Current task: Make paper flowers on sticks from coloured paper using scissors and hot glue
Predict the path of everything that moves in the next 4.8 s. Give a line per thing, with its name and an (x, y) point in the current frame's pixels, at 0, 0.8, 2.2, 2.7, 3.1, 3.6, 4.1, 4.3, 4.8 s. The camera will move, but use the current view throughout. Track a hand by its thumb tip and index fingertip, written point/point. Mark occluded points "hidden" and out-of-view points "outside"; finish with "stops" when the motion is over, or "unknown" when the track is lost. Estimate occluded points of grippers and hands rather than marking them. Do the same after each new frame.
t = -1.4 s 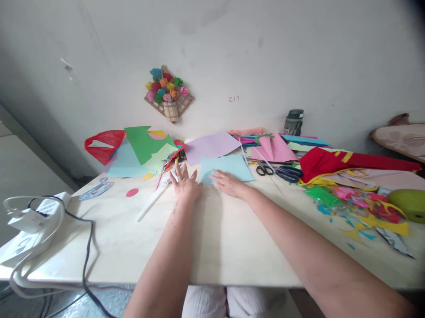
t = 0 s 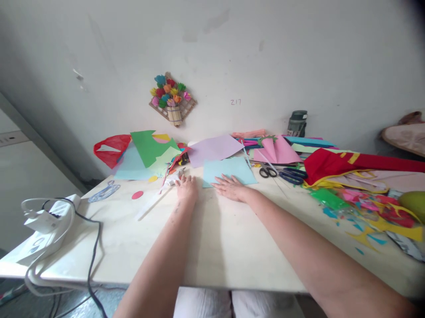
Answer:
left hand: (191, 184)/(195, 178) (211, 182)/(210, 173) (223, 187)/(225, 181) (222, 187)/(225, 180) (221, 187)/(225, 180) (221, 186)/(224, 180) (219, 184)/(219, 182) stops

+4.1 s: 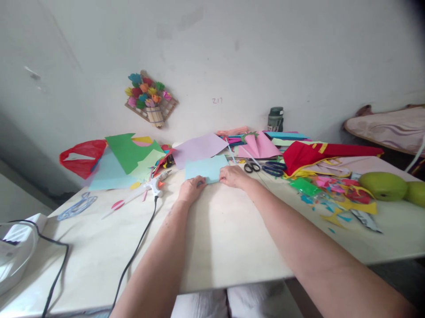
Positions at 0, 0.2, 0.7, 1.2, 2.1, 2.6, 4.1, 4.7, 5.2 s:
left hand: (205, 184)/(205, 182) (205, 183)/(205, 183) (205, 184)/(205, 183) (204, 184)/(203, 185) (202, 187)/(201, 185) (200, 187)/(200, 185) (189, 189)/(189, 188) stops
right hand: (222, 179)/(221, 182) (223, 180)/(221, 181) (214, 181)/(213, 182) (211, 181)/(213, 182) (209, 183)/(209, 184) (208, 184)/(208, 185) (204, 184)/(203, 186) (197, 186)/(197, 187) (195, 186)/(196, 187)

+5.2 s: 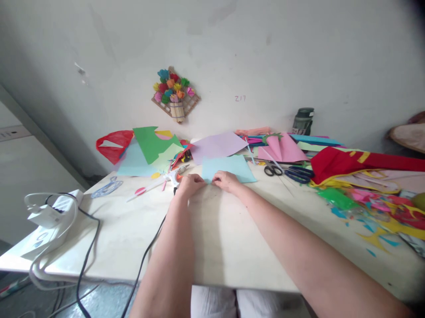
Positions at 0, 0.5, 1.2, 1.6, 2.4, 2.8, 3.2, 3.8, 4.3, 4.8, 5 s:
left hand: (204, 183)/(203, 184) (204, 184)/(203, 184) (202, 184)/(200, 185) (201, 174)/(202, 169) (211, 180)/(209, 178) (214, 181)/(211, 178) (213, 181)/(213, 177) (213, 180)/(212, 178) stops
right hand: (213, 182)/(213, 183) (211, 182)/(210, 184) (210, 182)/(211, 183) (211, 183)/(211, 183) (218, 182)/(216, 182) (219, 181)/(220, 182) (221, 182)/(222, 182) (224, 182)/(226, 182) (226, 183)/(227, 182) (220, 182)/(221, 182) (219, 181)/(220, 183)

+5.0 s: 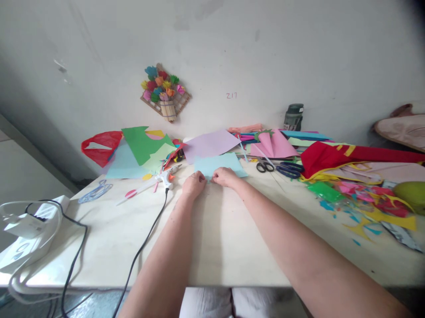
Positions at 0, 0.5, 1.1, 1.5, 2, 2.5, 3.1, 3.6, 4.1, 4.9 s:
left hand: (205, 181)/(204, 180) (203, 181)/(202, 177) (195, 178)/(198, 167) (222, 188)/(216, 179) (218, 184)/(211, 177) (215, 186)/(213, 177) (217, 186)/(220, 178) (224, 187)/(222, 178) stops
right hand: (211, 180)/(213, 182) (218, 180)/(221, 182) (218, 181)/(221, 182) (219, 181)/(222, 182) (219, 180)/(223, 181) (219, 182)/(223, 181) (225, 182)/(228, 182) (225, 182)/(228, 182) (230, 183)/(230, 182) (230, 182)/(230, 180)

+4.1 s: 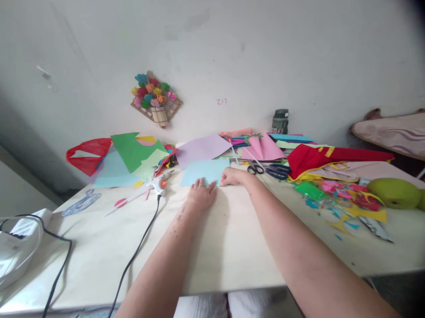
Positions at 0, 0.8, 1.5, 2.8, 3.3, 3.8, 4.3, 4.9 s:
left hand: (215, 190)/(215, 181) (216, 189)/(214, 180) (220, 190)/(220, 182) (222, 190)/(222, 182) (222, 190)/(222, 182) (227, 194)/(222, 183) (228, 195)/(222, 183) (223, 191)/(205, 181)
right hand: (222, 187)/(222, 186) (223, 186)/(223, 184) (223, 185)/(225, 184) (228, 185)/(231, 184) (227, 184)/(235, 179) (228, 185)/(238, 176) (222, 178)/(219, 177) (219, 182)/(219, 181)

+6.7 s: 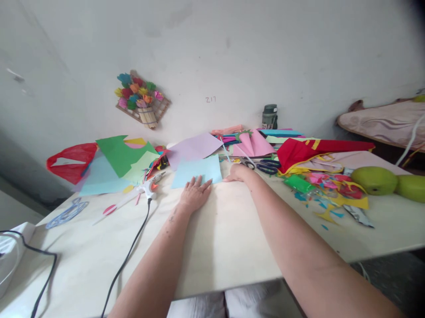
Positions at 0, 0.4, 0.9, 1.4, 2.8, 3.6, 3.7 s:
left hand: (210, 188)/(211, 180) (210, 189)/(210, 180) (205, 186)/(204, 175) (204, 185)/(204, 177) (205, 182)/(205, 182) stops
right hand: (222, 181)/(229, 175) (220, 178)/(218, 175) (221, 181)/(217, 182) (221, 180)/(218, 181) (216, 180)/(216, 180) (221, 181)/(225, 181) (222, 181)/(226, 182)

